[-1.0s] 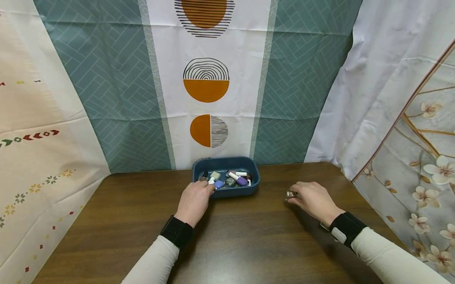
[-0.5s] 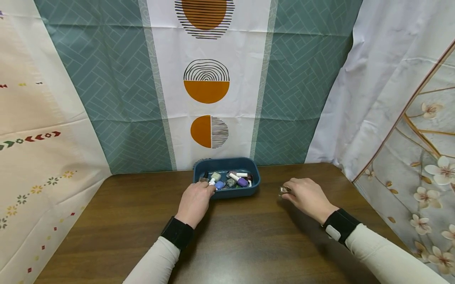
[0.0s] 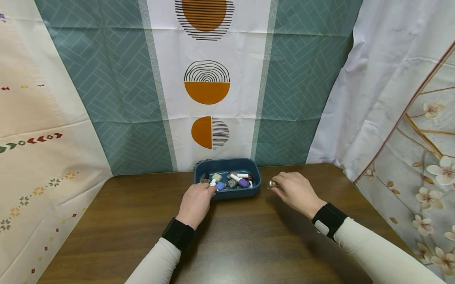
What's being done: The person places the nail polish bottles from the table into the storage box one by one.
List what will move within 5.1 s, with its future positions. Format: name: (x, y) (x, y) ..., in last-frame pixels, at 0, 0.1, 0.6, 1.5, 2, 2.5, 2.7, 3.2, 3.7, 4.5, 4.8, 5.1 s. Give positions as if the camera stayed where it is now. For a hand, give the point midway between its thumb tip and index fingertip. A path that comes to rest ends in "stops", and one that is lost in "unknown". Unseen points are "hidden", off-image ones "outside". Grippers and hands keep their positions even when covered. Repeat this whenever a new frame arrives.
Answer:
small glittery nail polish bottle with white cap: (273, 184) (271, 183) (259, 178) (247, 172) (243, 171) (240, 170) (240, 170) (240, 169) (241, 172) stops
right hand: (271, 187) (269, 186) (260, 181) (248, 176) (244, 175) (243, 174) (243, 174) (244, 173) (242, 174) (243, 176) (243, 172) (246, 173)

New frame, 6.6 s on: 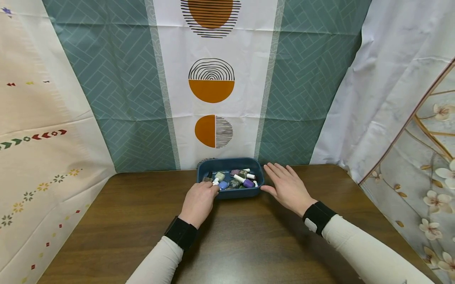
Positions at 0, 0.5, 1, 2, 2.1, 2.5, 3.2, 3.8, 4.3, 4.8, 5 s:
right hand: (263, 178) (275, 180) (288, 181) (309, 190) (311, 190) (322, 196) (327, 213) (327, 223) (330, 227) stops

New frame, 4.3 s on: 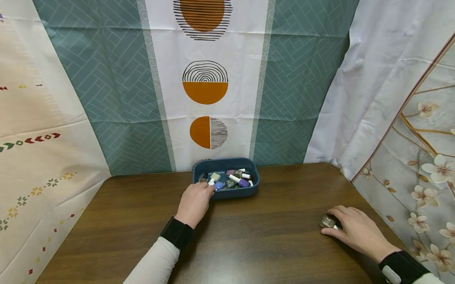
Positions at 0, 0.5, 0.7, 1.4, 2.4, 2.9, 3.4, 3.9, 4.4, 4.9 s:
bronze glitter nail polish bottle with white cap: (329, 223) (329, 223) (329, 222) (328, 221) (316, 214) (307, 209) (298, 204) (289, 198) (276, 190) (261, 183)
right hand: (323, 224) (324, 225) (324, 225) (323, 224) (311, 217) (302, 212) (293, 208) (284, 201) (272, 193) (257, 186)

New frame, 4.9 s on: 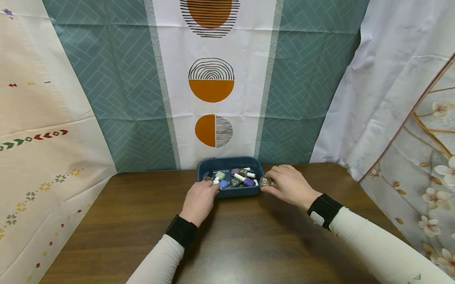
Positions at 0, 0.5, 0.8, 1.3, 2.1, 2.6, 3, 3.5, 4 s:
bronze glitter nail polish bottle with white cap: (267, 182) (253, 177) (248, 175) (238, 175) (230, 179) (230, 180) (230, 180) (229, 182) hidden
right hand: (262, 186) (250, 182) (245, 179) (234, 179) (225, 183) stops

